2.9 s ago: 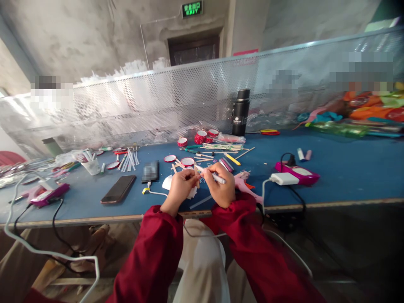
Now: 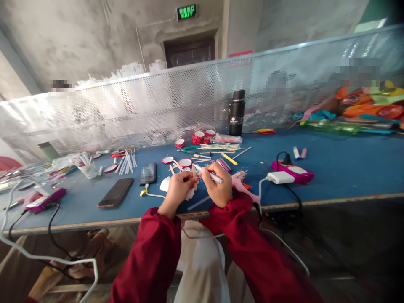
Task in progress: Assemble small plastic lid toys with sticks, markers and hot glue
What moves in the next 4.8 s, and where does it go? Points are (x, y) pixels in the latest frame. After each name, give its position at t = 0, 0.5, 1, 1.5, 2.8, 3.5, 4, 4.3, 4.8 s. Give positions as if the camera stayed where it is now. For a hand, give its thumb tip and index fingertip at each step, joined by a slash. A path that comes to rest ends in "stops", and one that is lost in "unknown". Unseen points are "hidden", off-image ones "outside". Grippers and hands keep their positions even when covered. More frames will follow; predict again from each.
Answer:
white marker: (209, 173) (209, 174) (209, 174) (209, 174) (213, 172) (233, 181) (244, 162) (242, 161) (243, 167)
left hand: (199, 177)/(197, 181) (199, 177)/(197, 181) (199, 177)/(197, 181) (199, 176)/(196, 182) (198, 175)/(194, 181) (193, 171)/(192, 177) (195, 173)/(193, 179) stops
right hand: (203, 169)/(205, 175) (203, 169)/(205, 175) (204, 168)/(205, 175) (204, 169)/(206, 176) (207, 166)/(207, 169) (237, 190)/(227, 175) (248, 164)/(247, 162) (245, 165)/(247, 166) (231, 150)/(235, 149)

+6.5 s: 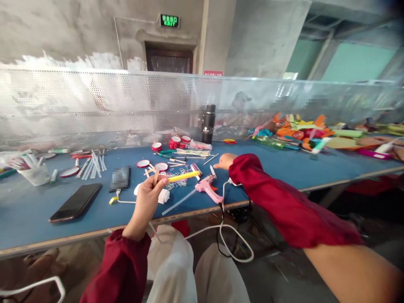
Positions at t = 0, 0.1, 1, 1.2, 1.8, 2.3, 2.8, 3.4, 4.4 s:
white marker: (213, 171) (214, 172) (198, 165) stops
yellow marker: (182, 177) (177, 174) (173, 166) (192, 177) (252, 185) (199, 180) (189, 178) (188, 178) (187, 172)
small wooden stick: (157, 178) (154, 175) (150, 169) (165, 177) (171, 171) (165, 169) (169, 171) (167, 175) (163, 169)
left hand: (167, 178)/(166, 181) (164, 176)/(163, 179) (162, 170)/(160, 175) (176, 179)/(174, 185) (175, 176)/(173, 178) (168, 170)/(168, 174) (174, 172)/(175, 174) (169, 179)/(168, 185) (168, 170)/(167, 176)
right hand: (215, 165)/(222, 164) (213, 165)/(219, 164) (196, 161)/(200, 158) (190, 195)/(183, 175) (252, 178)/(242, 176) (193, 175)/(194, 173) (183, 173)/(184, 172) (182, 172)/(183, 171) (182, 167)/(184, 165)

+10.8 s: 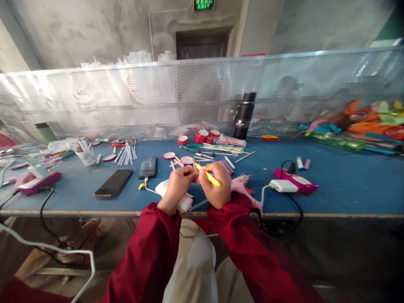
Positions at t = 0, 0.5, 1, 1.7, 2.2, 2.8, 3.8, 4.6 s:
yellow marker: (208, 175) (208, 174) (208, 175) (207, 175) (214, 174) (215, 171) (209, 174) (210, 172)

